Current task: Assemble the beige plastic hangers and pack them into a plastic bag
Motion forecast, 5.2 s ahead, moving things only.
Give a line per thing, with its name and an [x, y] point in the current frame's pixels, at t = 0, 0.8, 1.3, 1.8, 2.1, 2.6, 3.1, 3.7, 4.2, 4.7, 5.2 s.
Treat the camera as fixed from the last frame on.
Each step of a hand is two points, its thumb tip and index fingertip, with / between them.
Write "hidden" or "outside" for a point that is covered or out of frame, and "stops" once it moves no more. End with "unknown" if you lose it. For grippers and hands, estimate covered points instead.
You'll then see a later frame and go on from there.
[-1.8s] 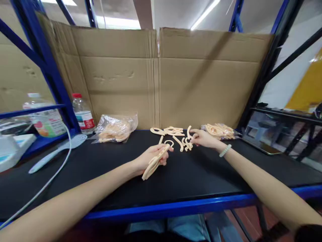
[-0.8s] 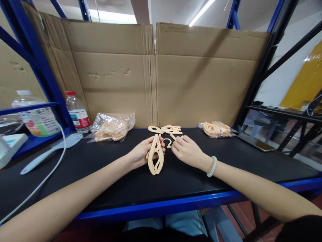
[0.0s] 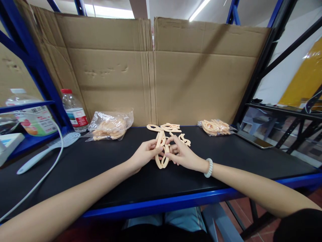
beige folding plastic hanger: [161, 151] [160, 149] [159, 147] [152, 144] [153, 144] [154, 145] [155, 146] [162, 150] [160, 149] [161, 149] [158, 152]
curved beige hanger arm: hidden hidden hidden [181, 125] [170, 137] stops
left hand: [167, 148]/[167, 144] [164, 143]/[165, 143] [160, 140]/[161, 144] [153, 139]/[156, 143] [154, 139]/[156, 143] [154, 139]/[157, 143] [155, 139]/[159, 143] [167, 150]/[168, 144] [164, 146]/[164, 141] [164, 147]/[164, 143] [161, 147]/[164, 141]
right hand: [166, 154]/[166, 147] [168, 156]/[167, 154] [171, 153]/[170, 156] [180, 135]/[177, 136] [174, 145]/[170, 147] [173, 147]/[171, 147] [175, 145]/[171, 144] [168, 158]/[165, 159] [168, 160]/[166, 158] [171, 144]/[166, 140] [172, 140]/[171, 145]

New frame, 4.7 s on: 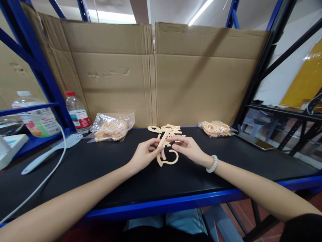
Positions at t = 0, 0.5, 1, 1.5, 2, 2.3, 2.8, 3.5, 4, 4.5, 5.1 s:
beige folding plastic hanger: [162, 150] [159, 153] [156, 161] [155, 165] [149, 164] [147, 162] [149, 159] [154, 156] [156, 157] [157, 158] [158, 153]
thin beige hanger extension: hidden hidden hidden hidden [180, 152] [180, 139] [187, 137] hidden hidden hidden hidden
left hand: [165, 148]/[165, 144] [162, 148]/[165, 142] [165, 154]/[165, 154] [159, 156]/[160, 157] [162, 145]/[161, 153] [159, 141]/[159, 147] [157, 140]/[158, 145] [155, 141]/[154, 144] [158, 142]/[155, 144] [159, 142]/[157, 140] [166, 159]/[168, 160]
right hand: [172, 145]/[167, 141] [173, 141]/[172, 146] [169, 152]/[170, 159] [169, 155]/[171, 161] [175, 142]/[173, 150] [182, 133]/[177, 135] [191, 136]/[185, 139] [176, 154]/[165, 152] [167, 172]/[164, 164] [167, 171]/[170, 168] [167, 161]/[171, 159]

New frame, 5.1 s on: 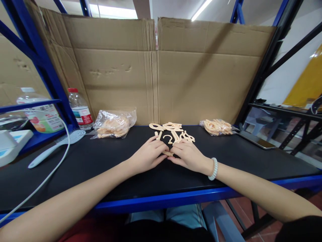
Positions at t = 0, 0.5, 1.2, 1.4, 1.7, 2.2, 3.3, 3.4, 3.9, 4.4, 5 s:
beige folding plastic hanger: [160, 149] [155, 156] [148, 143] [153, 133] [158, 139] stops
beige hanger hook: hidden hidden [175, 143] [176, 142] [176, 142] [168, 140] stops
left hand: [168, 156]/[170, 156] [168, 158]/[164, 160] [163, 147]/[164, 145] [156, 141]/[158, 141] [160, 151]/[165, 147] [162, 152]/[166, 147] [161, 148]/[162, 147] [161, 148]/[163, 147] [159, 144]/[161, 143] [154, 135]/[157, 135] [155, 131]/[162, 125]
right hand: [169, 157]/[172, 156] [168, 162]/[172, 158] [175, 140]/[175, 145] [177, 137]/[177, 142] [175, 140]/[175, 142] [167, 147]/[165, 141] [182, 144]/[181, 138] [183, 142]/[181, 139] [181, 139]/[180, 133] [179, 139]/[179, 139] [180, 140]/[179, 139]

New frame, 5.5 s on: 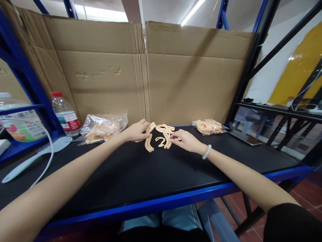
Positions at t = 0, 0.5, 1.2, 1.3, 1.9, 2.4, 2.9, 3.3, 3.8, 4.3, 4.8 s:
beige folding plastic hanger: [150, 128] [160, 151] [155, 146] [155, 146] [155, 144] [158, 148] [153, 160] [152, 164] [150, 167] stops
left hand: [150, 134]/[149, 130] [160, 156]/[164, 149] [154, 141]/[154, 140] [154, 140]/[154, 139] [153, 141]/[154, 141] [159, 148]/[162, 148] [162, 152]/[164, 154] [161, 152]/[161, 159] [162, 153]/[159, 161] stops
right hand: [171, 140]/[171, 141] [164, 150]/[170, 152] [165, 150]/[166, 152] [165, 147]/[167, 151] [171, 137]/[174, 137] [168, 145]/[172, 141] [165, 149]/[166, 147] [165, 149]/[164, 152] [166, 155]/[167, 158] [179, 131]/[173, 134] [184, 138]/[181, 134]

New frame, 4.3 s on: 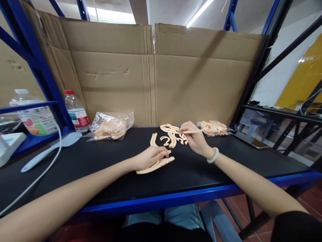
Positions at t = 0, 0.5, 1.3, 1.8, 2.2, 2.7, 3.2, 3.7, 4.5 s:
beige folding plastic hanger: [156, 165] [156, 165] [153, 152] [156, 153] [160, 153] [163, 145] [162, 145] [163, 146] [157, 148]
left hand: [168, 152]/[168, 159] [168, 152]/[167, 160] [166, 145]/[166, 143] [161, 142]/[164, 137] [158, 138]/[164, 138] [148, 129]/[158, 140] [157, 137]/[158, 141] [161, 138]/[160, 144] [155, 142]/[156, 147]
right hand: [185, 131]/[179, 133] [188, 138]/[186, 134] [170, 152]/[168, 152] [165, 156]/[163, 152] [166, 156]/[168, 154] [172, 142]/[176, 136] [173, 146]/[169, 143] [174, 151]/[171, 152] [175, 145]/[174, 151]

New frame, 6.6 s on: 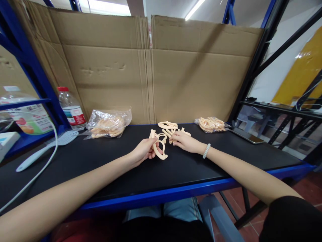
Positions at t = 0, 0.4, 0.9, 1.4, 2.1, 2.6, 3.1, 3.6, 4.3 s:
beige folding plastic hanger: [158, 149] [158, 148] [159, 149] [160, 147] [157, 149] [155, 152] [154, 156] [152, 161] [150, 159]
left hand: [158, 137]/[159, 146] [162, 137]/[161, 148] [164, 141]/[162, 142] [162, 140]/[159, 141] [159, 139]/[160, 139] [160, 144]/[161, 142] [163, 148]/[159, 150] [163, 146]/[160, 152] [163, 143]/[160, 151]
right hand: [173, 143]/[169, 142] [169, 149]/[162, 144] [167, 157]/[165, 155] [168, 155]/[170, 156] [171, 138]/[170, 136] [168, 143]/[167, 147] [167, 147]/[168, 154] [169, 145]/[173, 153] [190, 135]/[180, 136]

